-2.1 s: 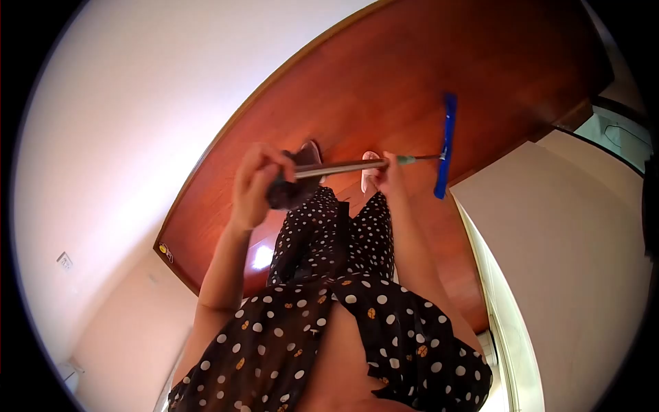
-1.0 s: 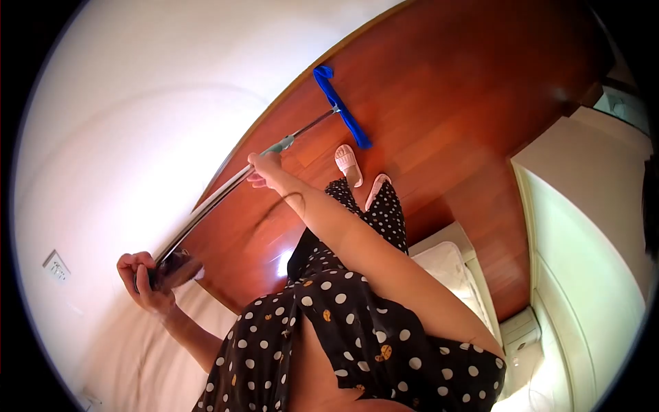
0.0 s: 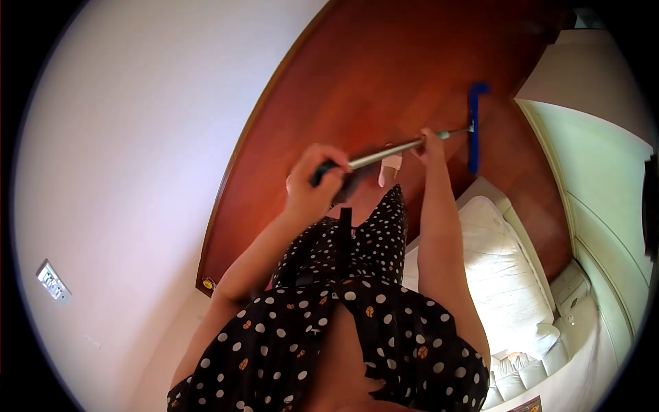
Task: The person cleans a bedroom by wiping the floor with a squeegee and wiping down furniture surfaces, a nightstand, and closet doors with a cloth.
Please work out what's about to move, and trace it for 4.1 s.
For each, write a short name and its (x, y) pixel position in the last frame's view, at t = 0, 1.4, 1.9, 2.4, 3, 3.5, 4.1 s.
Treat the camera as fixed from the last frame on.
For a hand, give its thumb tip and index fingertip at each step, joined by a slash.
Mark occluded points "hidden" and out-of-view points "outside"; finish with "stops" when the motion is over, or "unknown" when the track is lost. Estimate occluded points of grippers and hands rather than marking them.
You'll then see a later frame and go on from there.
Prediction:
long-handled blue floor squeegee: (438, 136) (428, 108) (355, 132) (269, 168) (380, 144) (406, 176) (321, 136)
purple cloth: (346, 185) (332, 137) (251, 205) (170, 267) (255, 179) (352, 213) (228, 251)
left hand: (334, 170)/(339, 166) (330, 113)/(333, 106) (223, 199)/(224, 190) (131, 280)/(131, 266) (261, 183)/(261, 176) (341, 207)/(342, 203) (186, 242)/(190, 239)
right hand: (422, 128)/(422, 133) (415, 97)/(413, 103) (335, 130)/(336, 136) (241, 178)/(243, 187) (366, 133)/(363, 140) (410, 160)/(408, 165) (293, 142)/(296, 147)

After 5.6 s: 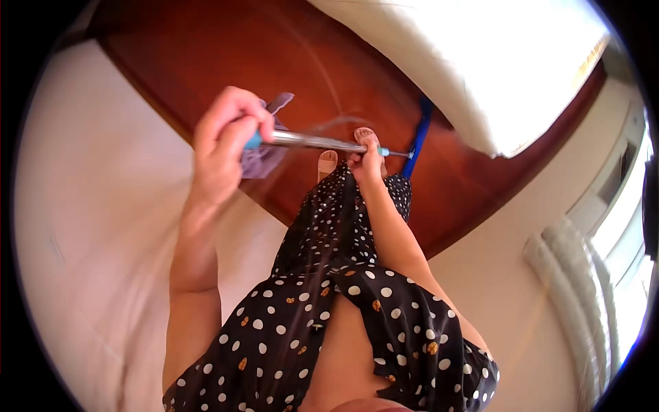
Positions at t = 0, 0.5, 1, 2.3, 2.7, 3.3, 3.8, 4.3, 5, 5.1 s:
long-handled blue floor squeegee: (379, 151) (399, 151) (357, 125) (397, 106) (413, 50) (337, 109) (407, 87) (379, 91) (388, 183) (392, 158)
purple cloth: (264, 154) (310, 182) (196, 125) (324, 90) (308, 20) (186, 166) (288, 83) (194, 134) (278, 155) (268, 138)
left hand: (250, 117)/(261, 118) (287, 146)/(286, 137) (183, 103)/(186, 109) (301, 42)/(299, 48) outside (146, 141)/(150, 133) (235, 49)/(236, 51) (149, 118)/(153, 109) (262, 132)/(265, 121) (247, 114)/(249, 102)
right hand: (365, 138)/(363, 141) (383, 139)/(380, 140) (336, 116)/(336, 124) (405, 102)/(403, 111) (417, 49)/(416, 57) (314, 105)/(313, 116) (385, 76)/(385, 84) (353, 84)/(351, 94) (376, 171)/(375, 180) (378, 148)/(376, 157)

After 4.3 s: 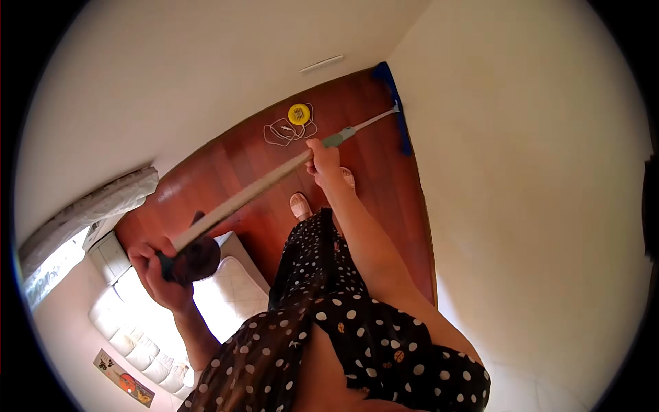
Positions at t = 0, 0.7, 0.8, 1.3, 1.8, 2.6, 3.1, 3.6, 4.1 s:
long-handled blue floor squeegee: (334, 139) (386, 212) (377, 189) (350, 134) (284, 189) (301, 181) (242, 221) (169, 265) (154, 251)
purple cloth: (197, 257) (277, 243) (261, 234) (241, 208) (211, 315) (229, 319) (202, 365) outside (133, 404)
round yellow device with white cord: (299, 114) (299, 114) (299, 114) (299, 114) (299, 114) (299, 114) (299, 114) (367, 150) (472, 176)
left hand: (151, 261)/(151, 250) (254, 230)/(251, 219) (233, 222)/(229, 211) (183, 219)/(181, 211) (169, 323)/(167, 318) (190, 329)/(190, 326) (162, 402)/(158, 395) unknown
right hand: (310, 140)/(313, 150) (371, 203)/(374, 212) (362, 182)/(365, 191) (327, 131)/(331, 139) (263, 200)/(269, 207) (275, 193)/(289, 192) (313, 212)/(313, 199) (366, 152)/(352, 147) (434, 174)/(432, 162)

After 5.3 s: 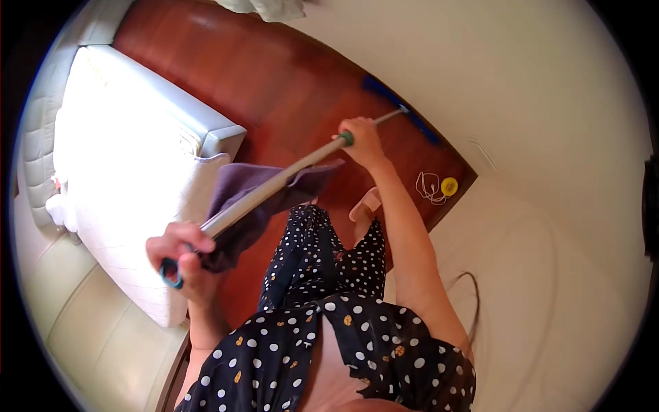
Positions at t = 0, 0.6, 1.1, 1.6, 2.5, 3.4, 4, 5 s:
long-handled blue floor squeegee: (344, 139) (327, 112) (353, 170) (324, 107) (401, 186) (403, 161) (343, 95) (336, 48)
purple cloth: (257, 206) (233, 215) (280, 180) (244, 220) (224, 243) (311, 195) (327, 160) (346, 143)
left hand: (186, 261)/(180, 248) (219, 273)/(204, 264) (277, 220)/(261, 221) (309, 225)/(292, 231) (244, 239)/(242, 233) (301, 185)/(303, 178) (314, 141)/(308, 137) (336, 118)/(330, 103)
right hand: (337, 137)/(345, 136) (323, 112)/(328, 106) (347, 165)/(356, 162) (328, 97)/(330, 89) (435, 259)/(436, 240) (447, 234)/(445, 216) (368, 148)/(368, 131) (329, 77)/(334, 66)

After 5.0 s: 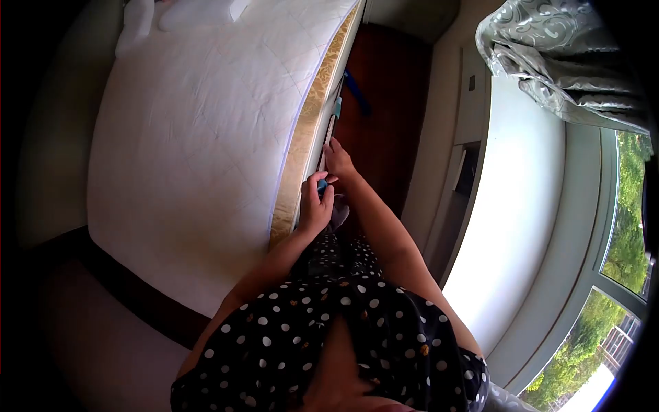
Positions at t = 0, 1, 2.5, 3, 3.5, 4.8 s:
long-handled blue floor squeegee: (333, 124) (340, 42) (357, 43) (340, 27) (395, 25) (394, 29)
purple cloth: (339, 211) (315, 56) (309, 42) outside outside outside
left hand: (330, 188)/(326, 175) (295, 47)/(295, 40) (293, 28)/(292, 21) outside outside outside
right hand: (326, 150)/(331, 139) (314, 60)/(323, 64) (334, 57)/(343, 63) (324, 65)/(332, 65) (381, 49)/(389, 55) (386, 53)/(392, 59)

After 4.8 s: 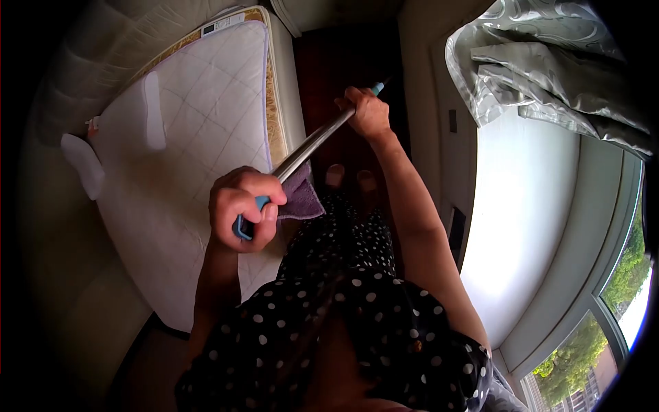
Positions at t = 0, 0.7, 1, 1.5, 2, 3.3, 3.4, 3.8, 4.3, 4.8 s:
long-handled blue floor squeegee: (342, 117) (337, 176) (344, 155) (376, 178) (378, 181) (388, 195) (399, 218) (398, 189) (421, 236) (386, 194)
purple cloth: (299, 197) (259, 216) (258, 202) (299, 172) (306, 175) (354, 183) (384, 215) (382, 163) (411, 247) (357, 188)
left hand: (276, 200)/(255, 206) (229, 205)/(210, 199) (222, 193)/(198, 186) (281, 132)/(269, 120) (287, 142)/(273, 130) (348, 162)/(354, 157) (387, 202)/(386, 200) (388, 140)/(395, 127) (406, 234)/(414, 232) (368, 165)/(377, 156)
right hand: (341, 101)/(350, 102) (343, 169)/(348, 166) (340, 145)/(348, 146) (366, 175)/(369, 174) (364, 173)/(367, 175) (376, 179)/(378, 188) (393, 207)/(391, 216) (379, 176)/(378, 181) (420, 224)/(413, 230) (375, 192)/(378, 192)

